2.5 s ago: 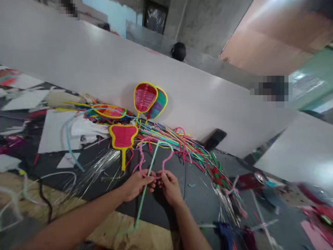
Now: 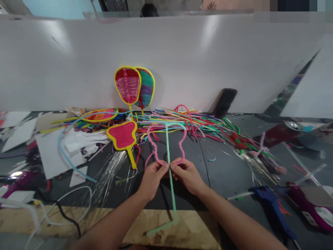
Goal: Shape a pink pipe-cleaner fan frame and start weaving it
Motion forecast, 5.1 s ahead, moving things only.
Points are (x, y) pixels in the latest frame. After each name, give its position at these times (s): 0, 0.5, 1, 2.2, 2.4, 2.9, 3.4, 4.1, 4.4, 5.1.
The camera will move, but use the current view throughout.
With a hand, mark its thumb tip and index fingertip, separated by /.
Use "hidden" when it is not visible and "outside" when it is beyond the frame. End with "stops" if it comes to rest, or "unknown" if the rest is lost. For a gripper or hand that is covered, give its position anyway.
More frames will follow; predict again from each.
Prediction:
pink and mint-green pipe-cleaner fan frame: (168, 144) (169, 145) (169, 144) (173, 151) (171, 150) (174, 151) (174, 151) (174, 152) (171, 150) (168, 146)
left hand: (169, 164)/(168, 167) (168, 166)/(168, 168) (170, 166)/(167, 166) (177, 172)/(172, 173) (175, 170)/(170, 171) (176, 172)/(170, 172) (177, 173)/(171, 174) (176, 171)/(171, 172) (175, 169)/(169, 170) (172, 167)/(168, 167)
right hand: (170, 166)/(171, 167) (172, 164)/(171, 168) (172, 166)/(171, 168) (187, 152)/(187, 150) (187, 150)/(188, 151) (191, 154)/(180, 150) (190, 155)/(180, 153) (182, 160)/(182, 146) (184, 156)/(185, 147) (175, 169)/(175, 169)

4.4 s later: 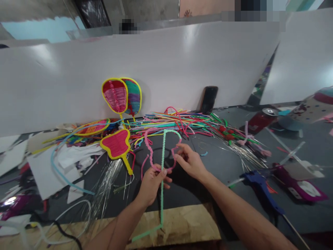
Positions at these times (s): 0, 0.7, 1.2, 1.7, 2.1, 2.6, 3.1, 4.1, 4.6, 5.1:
pink and mint-green pipe-cleaner fan frame: (163, 151) (160, 148) (164, 151) (165, 151) (164, 152) (148, 145) (153, 145) (158, 148) (158, 147) (158, 145)
left hand: (168, 169)/(164, 171) (165, 168)/(162, 168) (169, 171)/(164, 172) (169, 172)/(164, 172) (169, 172)/(163, 173) (156, 161)/(154, 162) (158, 165)/(157, 167) (163, 168)/(164, 172) (163, 167)/(165, 170) (162, 166)/(166, 169)
right hand: (176, 155)/(176, 147) (168, 168)/(169, 169) (175, 155)/(173, 153) (175, 155)/(174, 154) (184, 145)/(181, 144) (174, 155)/(172, 156) (157, 182)/(159, 181) (164, 168)/(167, 165) stops

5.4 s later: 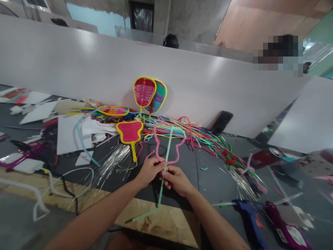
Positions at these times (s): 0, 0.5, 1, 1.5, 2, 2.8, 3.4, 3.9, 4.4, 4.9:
pink and mint-green pipe-cleaner fan frame: (169, 145) (167, 149) (166, 153) (177, 173) (174, 184) (173, 182) (178, 187) (172, 182) (174, 176) (171, 178)
short pink pipe-cleaner piece: (149, 155) (149, 155) (149, 155) (149, 155) (149, 155) (153, 158) (202, 155) (192, 164) (196, 160) (197, 154)
left hand: (168, 162)/(167, 164) (160, 157)/(163, 152) (167, 170)/(167, 160) (170, 163)/(171, 153) (179, 157)/(178, 160) (153, 155)/(150, 157) (197, 156)/(196, 156) (153, 159)/(152, 146) (159, 142)/(169, 147) (166, 156)/(171, 153)
right hand: (162, 172)/(162, 174) (159, 180)/(160, 185) (193, 151)/(188, 153) (190, 156)/(186, 152) (185, 161)/(180, 159) (188, 157)/(184, 153) (203, 153)/(199, 152) (185, 165)/(184, 159) (186, 158)/(184, 156) (198, 153)/(194, 150)

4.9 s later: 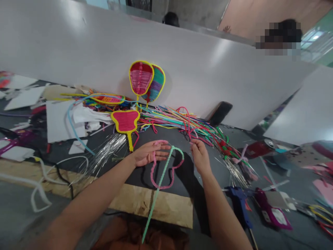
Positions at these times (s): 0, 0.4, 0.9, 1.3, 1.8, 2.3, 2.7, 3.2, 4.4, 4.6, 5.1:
pink and mint-green pipe-cleaner fan frame: (166, 167) (163, 166) (161, 169) (160, 170) (160, 171) (162, 163) (159, 161) (159, 160) (159, 165) stops
short pink pipe-cleaner piece: (193, 144) (166, 142) (160, 143) (158, 144) (159, 144) (162, 134) (165, 130) (167, 131) (163, 133) stops
left hand: (162, 145)/(167, 142) (155, 136)/(164, 141) (161, 145)/(163, 142) (161, 143)/(161, 142) (159, 140)/(161, 140) (161, 137)/(164, 136) (161, 133)/(166, 134) (162, 133)/(167, 134) (161, 134)/(161, 141) (160, 136)/(161, 140) (162, 139)/(164, 142)
right hand: (194, 143)/(191, 140) (173, 143)/(168, 143) (166, 145)/(165, 146) (165, 145)/(163, 144) (166, 146)/(162, 146) (168, 137)/(163, 138) (170, 133)/(166, 134) (171, 133)/(167, 133) (167, 135)/(163, 137) stops

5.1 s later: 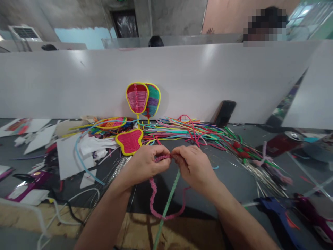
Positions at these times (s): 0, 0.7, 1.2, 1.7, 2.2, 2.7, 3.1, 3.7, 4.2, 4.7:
pink and mint-green pipe-cleaner fan frame: (173, 190) (173, 191) (174, 191) (175, 191) (176, 193) (181, 176) (181, 162) (179, 167) (185, 195) (177, 187)
short pink pipe-cleaner piece: (166, 157) (168, 159) (168, 158) (174, 158) (174, 160) (185, 143) (190, 133) (196, 148) (199, 163) (194, 161)
left hand: (167, 160)/(171, 162) (168, 160)/(170, 163) (170, 159)/(171, 159) (169, 161)/(172, 160) (170, 162)/(172, 163) (147, 135)/(155, 130) (154, 177)/(161, 170) (148, 162)/(154, 149) (199, 164)/(201, 162) (189, 163)/(187, 165)
right hand: (175, 154)/(171, 158) (177, 156)/(173, 159) (178, 155)/(175, 160) (177, 155)/(176, 161) (176, 156)/(176, 163) (190, 140)/(189, 146) (197, 133)/(194, 138) (200, 154)/(197, 157) (201, 166)/(196, 171) (202, 162)/(198, 160)

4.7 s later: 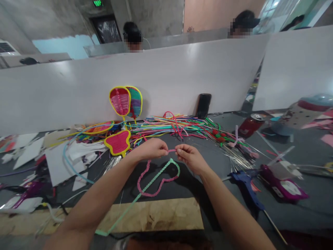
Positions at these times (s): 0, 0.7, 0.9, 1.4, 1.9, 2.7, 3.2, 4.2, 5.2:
pink and mint-green pipe-cleaner fan frame: (158, 175) (168, 177) (171, 179) (162, 178) (153, 173) (152, 176) (145, 170) (147, 173) (157, 179)
short pink pipe-cleaner piece: (172, 151) (178, 150) (179, 151) (159, 145) (151, 148) (150, 155) (146, 154) (146, 150) (157, 151)
left hand: (167, 153)/(167, 156) (180, 152)/(175, 157) (182, 150)/(178, 155) (158, 149)/(158, 151) (145, 147)/(150, 146) (145, 151)/(150, 155) (138, 147)/(141, 150) (140, 148)/(144, 151) (150, 152)/(154, 156)
right hand: (177, 150)/(176, 149) (180, 152)/(179, 151) (183, 155)/(179, 152) (165, 147)/(163, 145) (156, 150)/(154, 152) (151, 158)/(153, 163) (158, 140)/(156, 140) (151, 152)/(146, 151) (155, 150)/(160, 158)

